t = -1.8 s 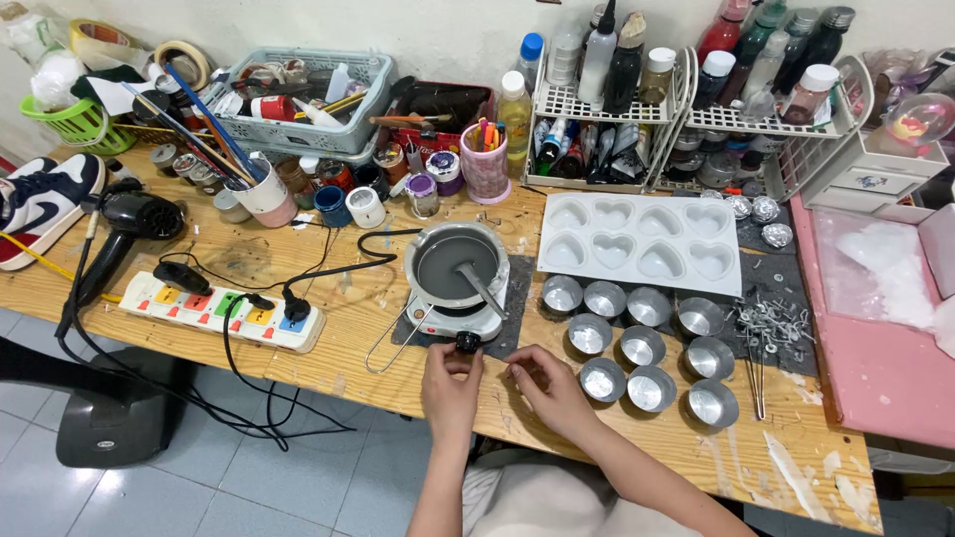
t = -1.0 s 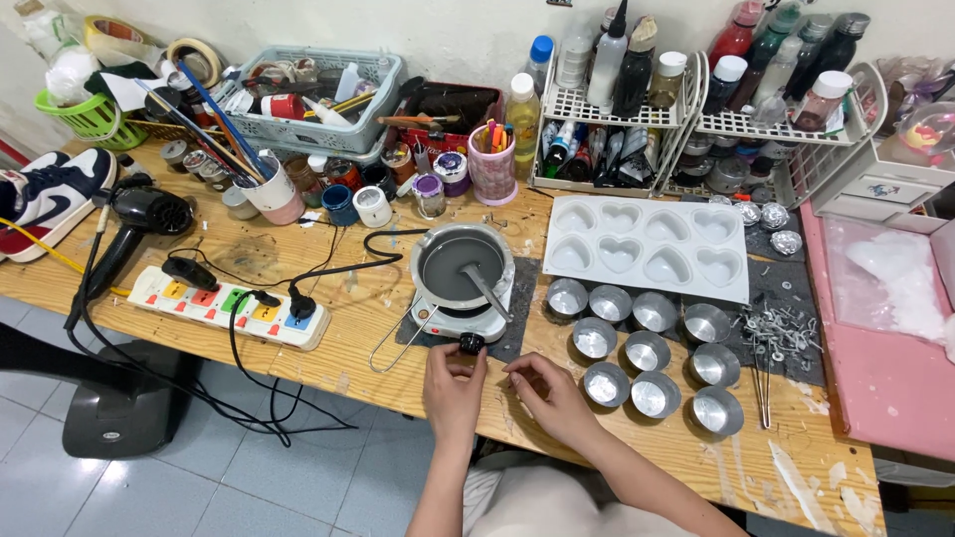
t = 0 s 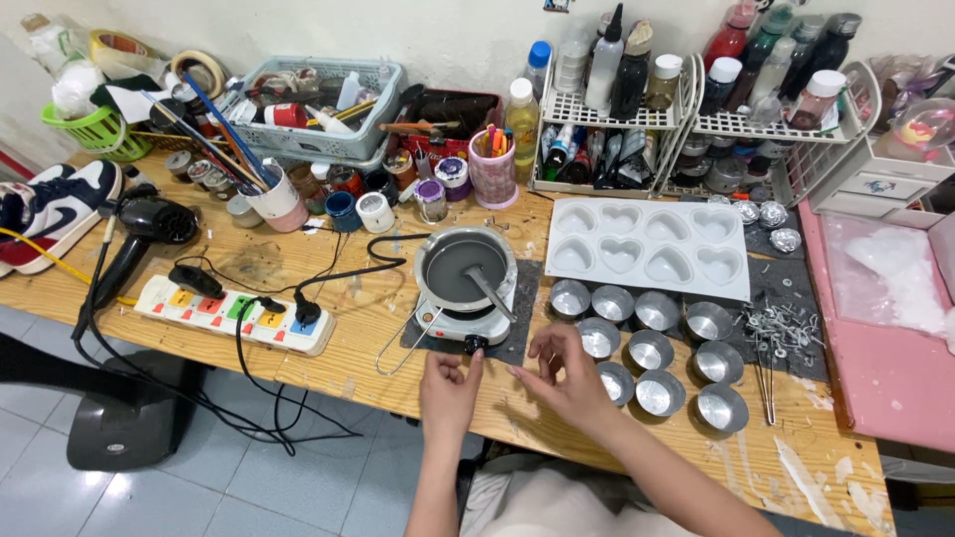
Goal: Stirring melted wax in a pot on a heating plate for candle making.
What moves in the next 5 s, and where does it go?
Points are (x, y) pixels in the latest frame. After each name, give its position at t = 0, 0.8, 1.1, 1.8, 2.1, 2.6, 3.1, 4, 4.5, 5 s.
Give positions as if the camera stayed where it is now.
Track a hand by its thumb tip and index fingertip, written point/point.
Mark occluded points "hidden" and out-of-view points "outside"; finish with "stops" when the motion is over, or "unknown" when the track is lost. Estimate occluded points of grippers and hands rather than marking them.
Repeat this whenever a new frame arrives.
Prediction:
metal spoon: (489, 292) (496, 270) (457, 267) (479, 253) (462, 250) (437, 271) (475, 279) (496, 275) (486, 256) (494, 290)
left hand: (481, 355)/(459, 368) (407, 356)/(406, 334) (403, 355)/(407, 333) (434, 346)/(403, 311) (433, 344)/(416, 320) (434, 345)/(419, 318) (435, 345)/(418, 318) (434, 344)/(415, 317) (439, 346)/(420, 324) (443, 346)/(422, 325)
right hand: (516, 372)/(537, 339) (491, 249)/(493, 241) (453, 255)/(450, 248) (478, 245)/(487, 239) (452, 236)/(456, 228) (433, 263)/(431, 258) (483, 270)/(478, 268) (511, 269)/(511, 260) (494, 255)/(501, 246) (504, 292)/(515, 283)

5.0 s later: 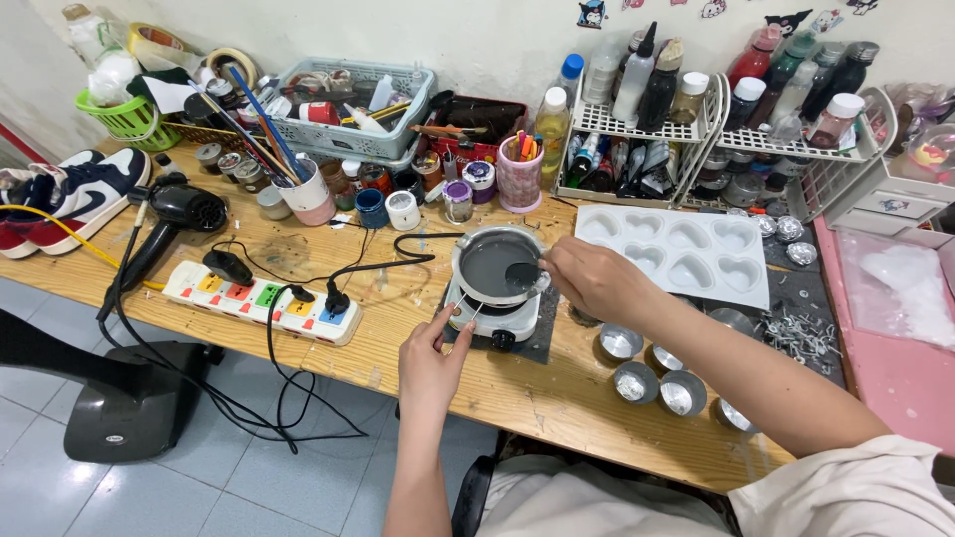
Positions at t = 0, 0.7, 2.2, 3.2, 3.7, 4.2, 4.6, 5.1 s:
metal spoon: (528, 273) (553, 254) (524, 259) (541, 244) (533, 245) (503, 231) (483, 239) (475, 263)
right hand: (542, 272)/(553, 264) (563, 256)/(575, 249) (527, 243)/(530, 241) (557, 197)/(562, 204) (528, 200)/(546, 209) (487, 182)/(503, 189) (459, 205)/(468, 202) (472, 260)/(467, 249)

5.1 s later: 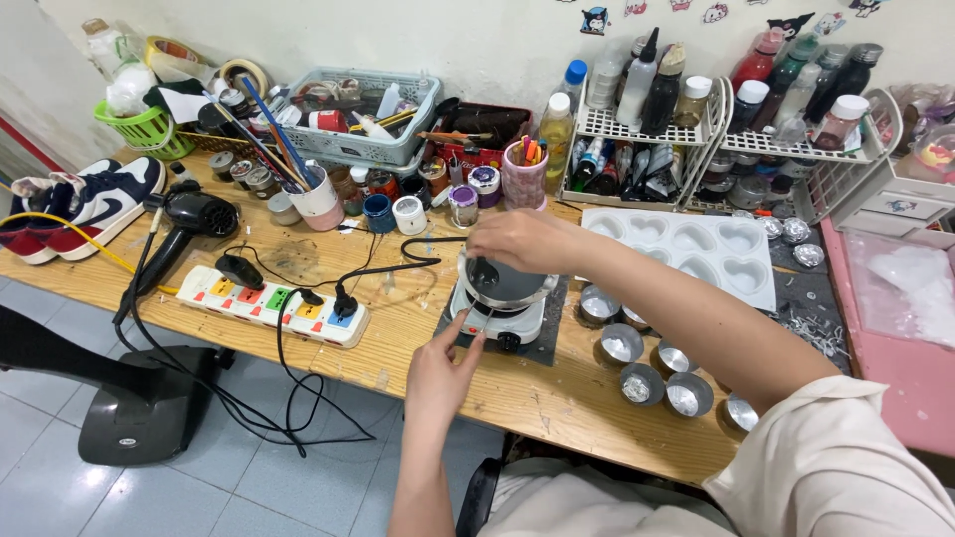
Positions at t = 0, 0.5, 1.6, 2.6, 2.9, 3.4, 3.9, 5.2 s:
metal spoon: (482, 265) (517, 235) (527, 223) (529, 247) (507, 245) (476, 257) (525, 245) (485, 255)
small metal pot with wire handle: (506, 272) (504, 265) (490, 255) (499, 269) (501, 270) (501, 273) (506, 266) (509, 272)
left hand: (483, 338)/(462, 310) (458, 315)/(442, 289) (428, 283)/(419, 264) (472, 330)/(447, 314) (477, 333)/(455, 313) (478, 339)/(457, 314) (489, 342)/(462, 320) (503, 350)/(476, 316)
right hand: (479, 262)/(473, 251) (543, 230)/(529, 227) (546, 222)/(551, 215) (525, 219)/(542, 225) (494, 198)/(509, 203) (467, 233)/(467, 228) (529, 203)/(543, 209) (461, 208)/(474, 208)

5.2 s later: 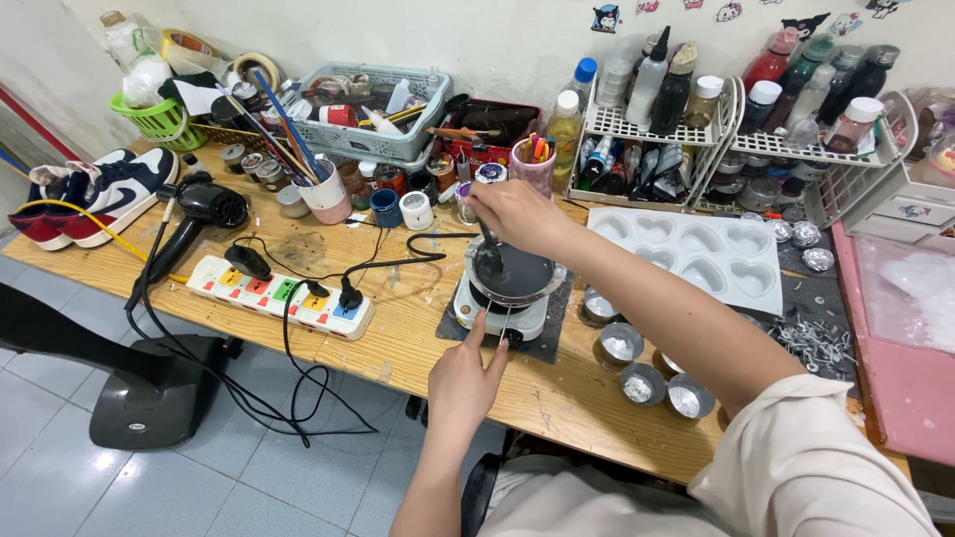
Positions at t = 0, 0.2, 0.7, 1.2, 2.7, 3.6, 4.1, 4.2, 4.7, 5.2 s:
metal spoon: (489, 251) (488, 259) (542, 250) (523, 244) (518, 249) (510, 234) (482, 257) (485, 263) (534, 239) (542, 218)
left hand: (505, 345)/(480, 311) (506, 346)/(480, 312) (515, 343)/(483, 314) (520, 345)/(489, 315) (530, 349)/(498, 319) (506, 340)/(479, 313) (505, 342)/(478, 313) (505, 344)/(479, 314) (510, 344)/(482, 315) (515, 345)/(486, 317)
right hand: (466, 204)/(479, 204) (475, 223)/(484, 229) (539, 200)/(548, 203) (520, 184)/(524, 183) (502, 176)/(513, 182) (495, 168)/(508, 174) (455, 218)/(469, 214) (466, 227)/(475, 223) (568, 249)/(563, 239) (566, 235)/(570, 228)

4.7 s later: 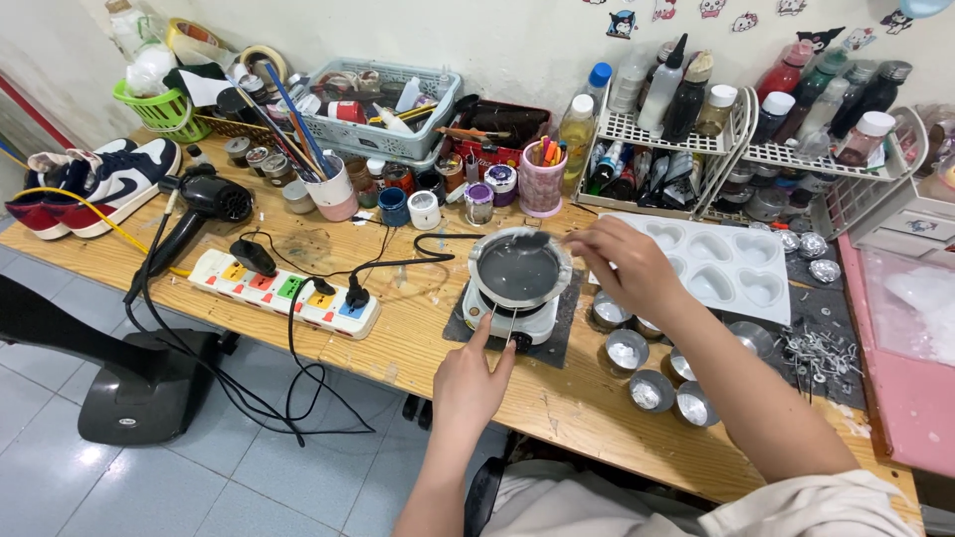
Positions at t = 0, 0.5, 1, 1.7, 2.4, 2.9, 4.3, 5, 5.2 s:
metal spoon: (540, 240) (548, 220) (520, 224) (550, 223) (507, 236) (557, 218) (505, 259) (530, 245) (503, 243)
right hand: (575, 252)/(570, 242) (572, 237)/(576, 231) (548, 243)/(551, 238) (575, 240)/(579, 238) (535, 261)/(535, 255) (597, 235)/(596, 228) (508, 236)/(508, 242) (507, 200)/(521, 204) (485, 216)/(487, 211)

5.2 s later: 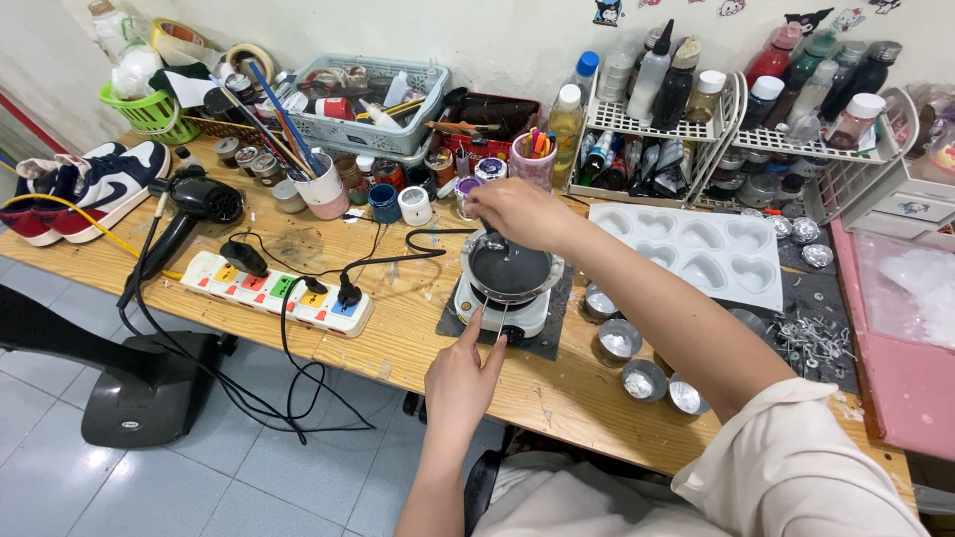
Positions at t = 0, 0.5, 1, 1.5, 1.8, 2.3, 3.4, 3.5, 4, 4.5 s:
metal spoon: (491, 239) (531, 251) (494, 259) (525, 242) (530, 247) (551, 244) (533, 255) (523, 247) (492, 237) (545, 261)
left hand: (503, 342)/(479, 311) (504, 342)/(478, 312) (505, 343)/(478, 312) (506, 343)/(479, 312) (508, 344)/(479, 313) (507, 342)/(481, 312) (528, 341)/(491, 313) (528, 342)/(491, 313) (520, 342)/(486, 312) (532, 342)/(495, 312)
right hand: (472, 212)/(474, 207) (510, 213)/(529, 222) (491, 243)/(494, 243) (533, 203)/(536, 216) (538, 213)/(540, 221) (551, 206)/(558, 214) (523, 184)/(528, 186) (515, 182)/(519, 184) (480, 196)/(495, 205) (546, 205)/(546, 203)

